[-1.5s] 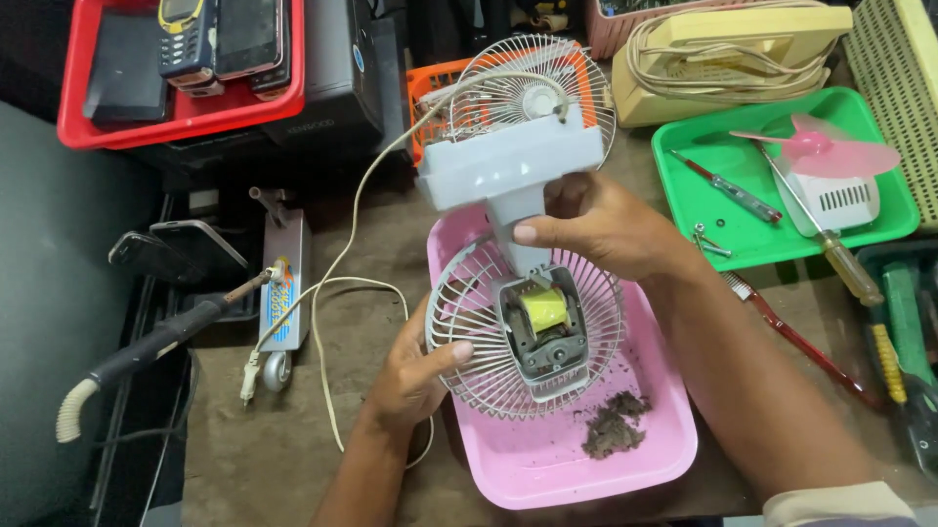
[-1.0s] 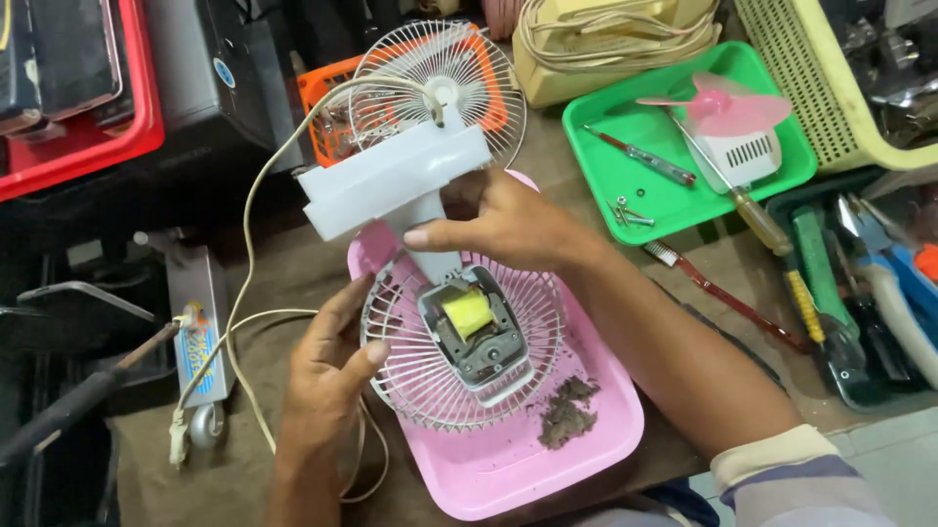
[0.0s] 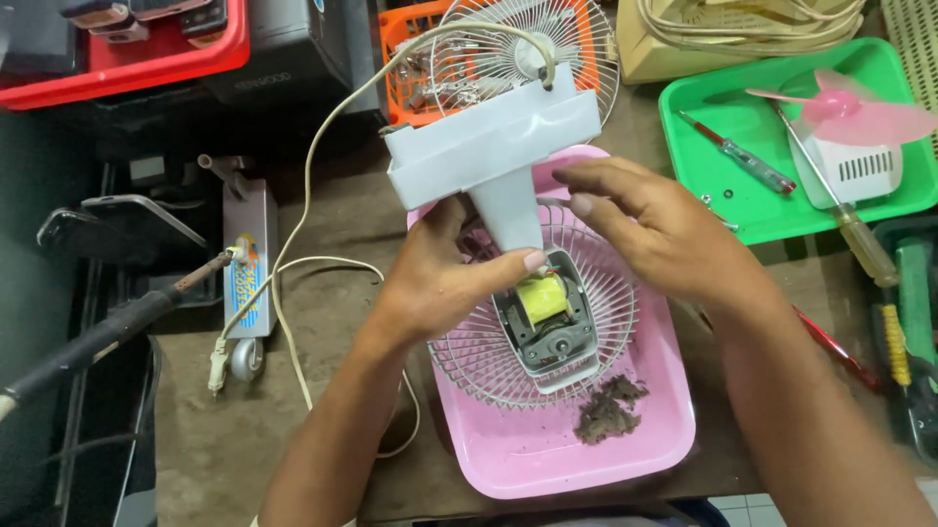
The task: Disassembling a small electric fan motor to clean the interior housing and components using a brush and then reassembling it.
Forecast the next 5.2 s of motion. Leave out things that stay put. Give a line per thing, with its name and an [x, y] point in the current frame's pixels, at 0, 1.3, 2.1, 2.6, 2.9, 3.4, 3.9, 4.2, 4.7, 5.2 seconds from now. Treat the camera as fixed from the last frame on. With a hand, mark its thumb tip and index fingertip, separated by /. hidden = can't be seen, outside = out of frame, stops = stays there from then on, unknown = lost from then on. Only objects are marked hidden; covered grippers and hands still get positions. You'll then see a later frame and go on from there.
white fan body with rear wire guard: [513, 231] [501, 219] [499, 223] [502, 221] [502, 219] [500, 221] [466, 235] stops
metal fan motor with yellow coil: [547, 316] [536, 304] [539, 300] [547, 297] [544, 303] [525, 316] [537, 313] stops
left hand: [541, 249]/[510, 197] [510, 181]/[505, 168] [569, 341]/[553, 313] [559, 338]/[550, 316] [555, 350]/[545, 321] [487, 316]/[501, 293] [506, 324]/[511, 299] stops
right hand: [574, 200]/[551, 177] [592, 237]/[596, 180] [591, 236]/[600, 179] [592, 237]/[603, 179] [592, 236]/[603, 178] [615, 229]/[623, 191] [616, 326]/[631, 349] [608, 321]/[616, 338] [605, 318]/[607, 331] [600, 327]/[602, 318]

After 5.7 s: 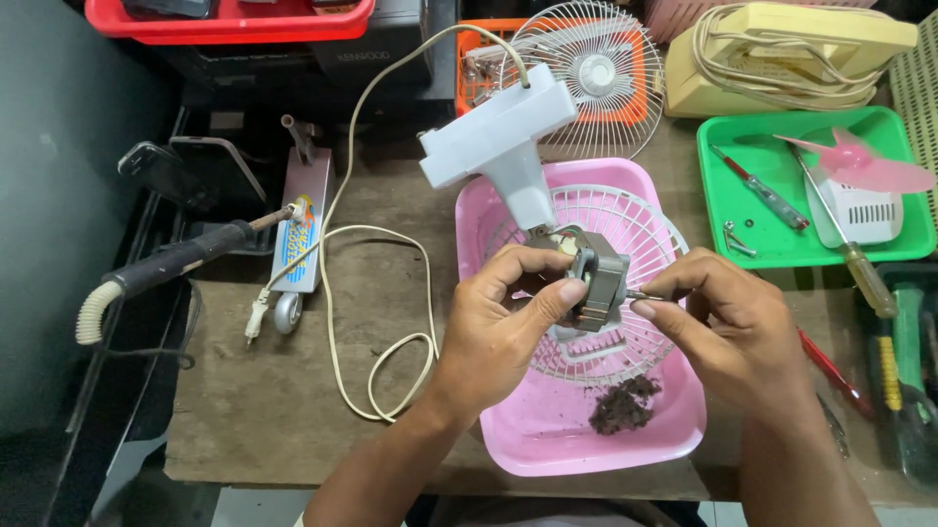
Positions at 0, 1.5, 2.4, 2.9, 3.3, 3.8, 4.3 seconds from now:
metal fan motor with yellow coil: [596, 283] [596, 274] [587, 281] [587, 280] [554, 273] [558, 268] [570, 276]
left hand: [577, 287]/[574, 267] [571, 303]/[571, 261] [561, 300]/[565, 264] [559, 298]/[564, 263] [520, 280]/[527, 250] [514, 273]/[527, 246] [543, 283]/[548, 254]
right hand: [640, 308]/[648, 299] [645, 294]/[651, 293] [635, 301]/[637, 293] [640, 297]/[642, 298] [633, 315]/[653, 285] [610, 305]/[628, 269] [617, 283]/[618, 291]

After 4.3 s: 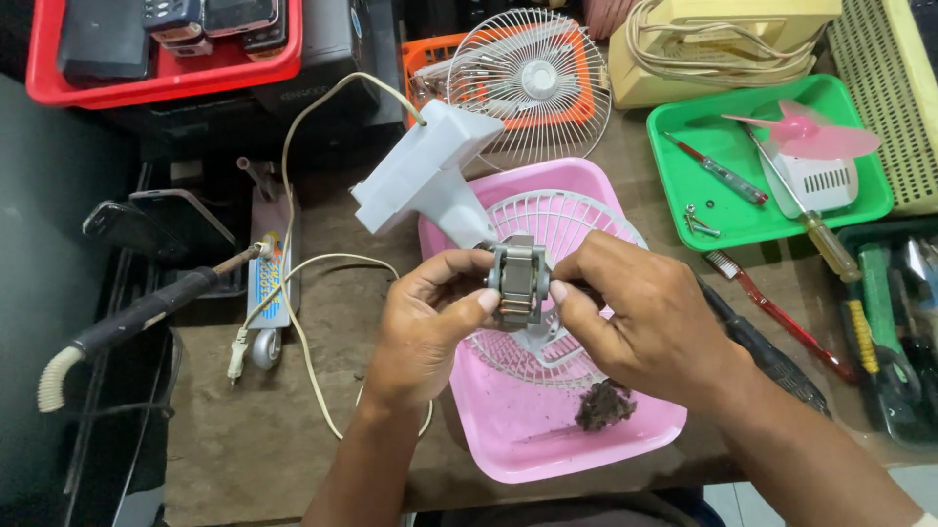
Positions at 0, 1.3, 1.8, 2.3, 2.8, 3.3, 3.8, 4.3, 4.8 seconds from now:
metal fan motor with yellow coil: [517, 284] [530, 256] [520, 253] [533, 240] [534, 238] [536, 246] [546, 250] [535, 247] [533, 246]
left hand: [493, 294]/[497, 264] [543, 338]/[491, 197] [543, 312]/[515, 203] [543, 297]/[543, 198] [541, 297]/[553, 191] [546, 308]/[546, 205] [549, 306]/[552, 206] [541, 301]/[548, 203] [544, 306]/[548, 199]
right hand: [559, 287]/[564, 294] [569, 252]/[574, 272] [595, 236]/[607, 270] [591, 232]/[592, 247] [596, 252]/[606, 248] [591, 262]/[603, 256] [592, 280]/[598, 285] [764, 279]/[756, 280] [791, 322]/[800, 314]

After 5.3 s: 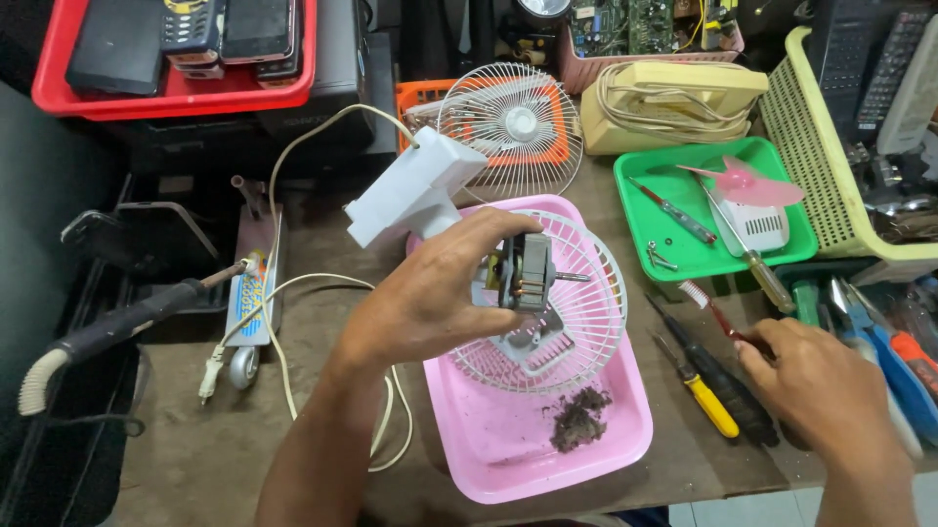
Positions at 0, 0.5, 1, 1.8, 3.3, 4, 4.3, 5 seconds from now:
metal fan motor with yellow coil: [523, 272] [524, 270] [526, 270] [528, 276] [529, 283] [530, 281] [543, 288] [556, 287]
wooden paintbrush with red tip: hidden hidden hidden hidden [692, 361] [688, 338] [740, 325] [687, 295]
left hand: [531, 326]/[542, 232] [526, 321]/[541, 238] [536, 326]/[544, 234] [532, 328]/[547, 235] [522, 331]/[550, 242] [537, 334]/[553, 242] [529, 332]/[562, 249] [550, 335]/[562, 256]
right hand: [745, 351]/[759, 348] [767, 302]/[778, 306] [706, 371]/[720, 373] [622, 328]/[648, 332] [643, 367]/[667, 348] [640, 339]/[659, 316] [697, 316]/[746, 301] [641, 283]/[665, 268]

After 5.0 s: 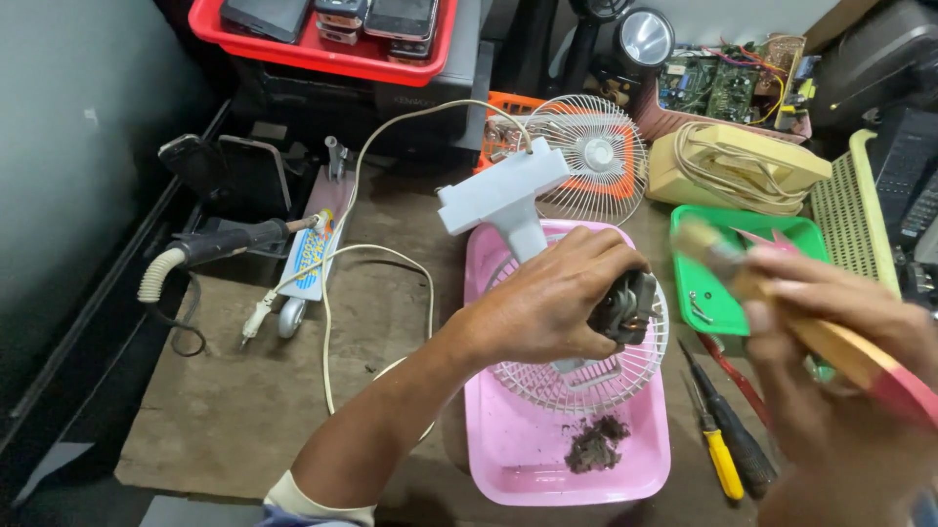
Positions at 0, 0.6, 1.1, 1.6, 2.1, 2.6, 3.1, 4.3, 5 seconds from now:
white fan body with rear wire guard: [525, 237] [525, 237] [525, 237] [525, 237] [533, 213] [524, 231] [518, 246] stops
metal fan motor with yellow coil: [626, 307] [602, 249] [585, 229] [583, 251] [549, 249] [519, 256] [511, 269] [489, 289] [528, 279]
wooden paintbrush with red tip: [813, 325] [704, 410] [675, 397] [701, 420] stops
left hand: [610, 351]/[638, 280] [616, 284]/[616, 213] [604, 225]/[593, 190] [588, 245]/[583, 186] [526, 240]/[520, 196] [485, 247]/[484, 215] [475, 273]/[471, 234] [449, 299]/[452, 264] [510, 285]/[484, 246]
right hand: [743, 313]/[772, 303] [696, 408]/[707, 402] [674, 400]/[694, 408] [671, 272]/[665, 238] [587, 296]/[586, 278] [587, 295]/[584, 278] [544, 299]/[545, 282] [563, 298]/[558, 290] [581, 308]/[588, 235]

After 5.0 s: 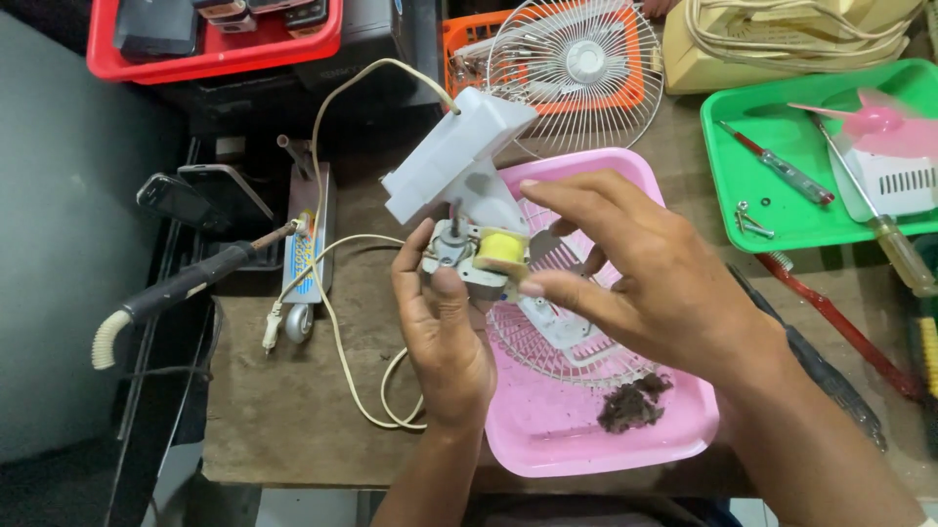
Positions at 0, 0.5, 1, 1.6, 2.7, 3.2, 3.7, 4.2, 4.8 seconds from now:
metal fan motor with yellow coil: [476, 256] [536, 231] [606, 241] [619, 273] [590, 279] [587, 283] [623, 268] [636, 258] [637, 250]
left hand: [443, 274]/[426, 225] [527, 257]/[484, 162] [492, 271]/[500, 271] [484, 254]/[495, 291] [516, 278]/[538, 263] [522, 278]/[534, 266] [536, 270]/[547, 266] [542, 265]/[544, 271] [529, 266]/[534, 268]
right hand: [529, 286]/[525, 194] [563, 272]/[559, 187] [608, 275]/[639, 199] [615, 315]/[660, 251] [597, 321]/[628, 271] [594, 317]/[628, 277] [615, 307]/[670, 251] [632, 297]/[687, 229] [632, 288]/[689, 215]

